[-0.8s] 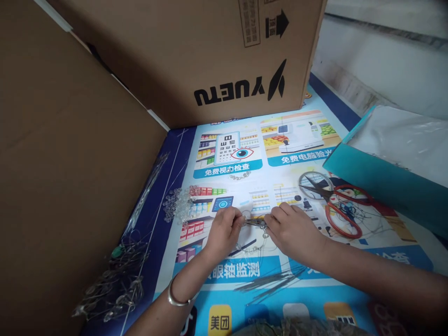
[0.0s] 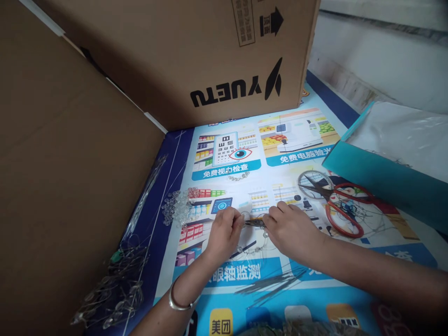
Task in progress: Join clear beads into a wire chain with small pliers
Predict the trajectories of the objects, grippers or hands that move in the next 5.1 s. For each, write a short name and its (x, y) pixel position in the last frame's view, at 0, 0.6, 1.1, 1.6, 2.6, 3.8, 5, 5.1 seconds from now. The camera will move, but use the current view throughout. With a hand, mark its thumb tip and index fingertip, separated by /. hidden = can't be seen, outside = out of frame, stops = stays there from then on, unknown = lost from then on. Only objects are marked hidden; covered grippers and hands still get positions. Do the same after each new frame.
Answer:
small yellow-handled pliers: (262, 223) (262, 223) (262, 223) (262, 223) (264, 225) (266, 222) (278, 218) (280, 222)
right hand: (269, 227)/(269, 224) (272, 227)/(270, 224) (274, 229)/(270, 226) (272, 229)/(270, 225) (271, 231)/(271, 226) (275, 228)/(271, 222) (277, 229)/(276, 214) (282, 231)/(279, 218)

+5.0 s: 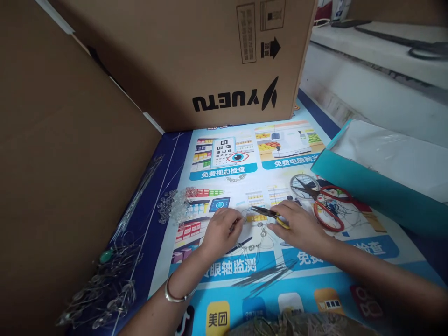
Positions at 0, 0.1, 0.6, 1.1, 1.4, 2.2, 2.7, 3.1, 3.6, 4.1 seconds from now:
small yellow-handled pliers: (272, 215) (274, 218) (277, 230) (268, 222) (269, 221) (272, 229) (270, 231) (269, 227) (265, 223) (261, 223)
wire chain with clear beads: (256, 236) (256, 237) (253, 246) (249, 244) (247, 243) (251, 249) (254, 253) (254, 250) (252, 242) (251, 243)
left hand: (241, 221)/(242, 222) (241, 220)/(242, 222) (240, 225)/(244, 226) (244, 226)/(249, 222) (242, 223)/(245, 222) (247, 230)/(249, 231) (248, 229)/(247, 231) (244, 224)/(246, 225) (239, 221)/(245, 221) (239, 221)/(240, 223)
right hand: (272, 224)/(271, 211) (276, 226)/(274, 215) (280, 235)/(283, 230) (268, 228)/(272, 223) (270, 227)/(273, 221) (275, 234)/(278, 230) (275, 236)/(278, 233) (273, 234)/(276, 229) (268, 229)/(269, 222) (267, 227)/(265, 221)

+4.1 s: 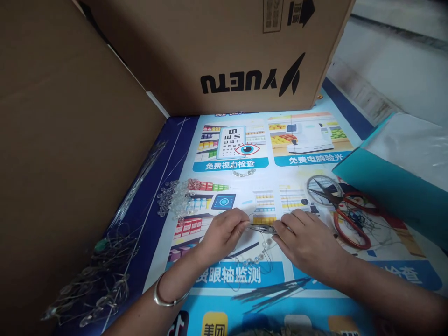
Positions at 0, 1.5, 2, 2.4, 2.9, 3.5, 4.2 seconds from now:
small yellow-handled pliers: (271, 229) (270, 231) (271, 232) (273, 227) (276, 225) (276, 221) (281, 212)
wire chain with clear beads: (258, 252) (258, 256) (258, 257) (255, 251) (249, 242) (251, 242) (252, 234)
left hand: (246, 224)/(247, 227) (245, 234)/(252, 236) (246, 234)/(252, 237) (242, 228)/(249, 227) (238, 228)/(246, 226) (240, 223)/(247, 221) (238, 213)/(242, 211)
right hand: (278, 236)/(275, 228) (279, 237)/(278, 234) (280, 238)/(279, 235) (277, 236)/(274, 225) (282, 233)/(277, 219) (281, 228)/(277, 216) (284, 219)/(280, 208)

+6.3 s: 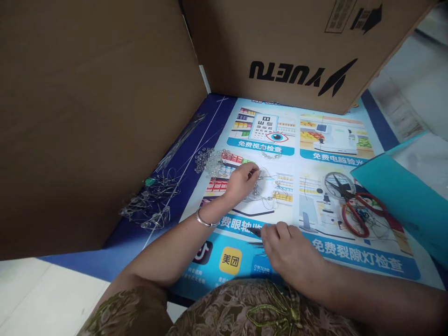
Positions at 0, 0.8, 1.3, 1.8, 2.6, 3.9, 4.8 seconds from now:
small yellow-handled pliers: (261, 232) (292, 201) (320, 193) (312, 197) (301, 202) (286, 171) (287, 176)
wire chain with clear beads: (260, 189) (274, 202) (290, 202) (294, 214) (288, 212) (273, 198) (281, 204)
left hand: (257, 173)/(259, 173) (274, 191)/(273, 194) (287, 189)/(283, 191) (301, 206)/(297, 211) (296, 202)/(291, 209) (266, 181)/(265, 181) (272, 187)/(271, 188)
right hand: (275, 243)/(266, 236) (301, 207)/(295, 196) (311, 202)/(311, 197) (306, 206)/(304, 201) (302, 210)/(299, 204) (288, 176)/(286, 172) (289, 179)/(285, 175)

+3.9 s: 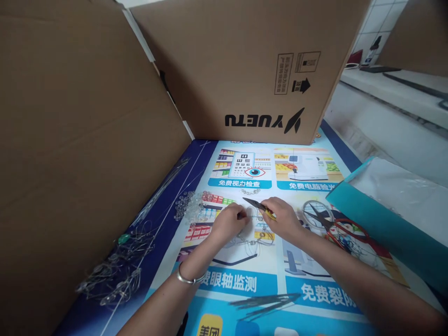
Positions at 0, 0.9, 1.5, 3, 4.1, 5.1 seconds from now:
small yellow-handled pliers: (261, 207) (263, 211) (260, 215) (260, 222) (259, 226) (270, 227)
wire chain with clear beads: (253, 237) (261, 244) (257, 247) (259, 250) (257, 257) (259, 257)
left hand: (245, 218)/(244, 218) (251, 224)/(250, 226) (250, 220)/(246, 223) (252, 225)/(246, 223) (256, 230)/(247, 226) (255, 225)/(254, 228)
right hand: (264, 211)/(261, 208) (265, 215)/(261, 211) (263, 219)/(258, 214) (266, 219)/(261, 217) (263, 225)/(258, 223) (275, 235)/(269, 224)

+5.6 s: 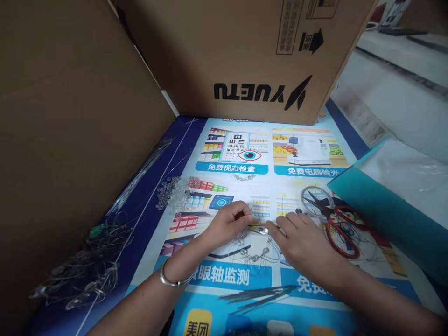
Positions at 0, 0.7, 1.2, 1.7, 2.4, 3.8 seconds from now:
small yellow-handled pliers: (267, 230) (271, 224) (271, 223) (269, 223) (269, 224) (269, 216)
wire chain with clear beads: (255, 252) (257, 247) (257, 249) (256, 250) (257, 251) (253, 241)
right hand: (279, 235)/(267, 225) (285, 231)/(275, 220) (283, 229)/(275, 220) (281, 228)/(273, 220) (279, 228)/(271, 220) (279, 220)/(271, 213)

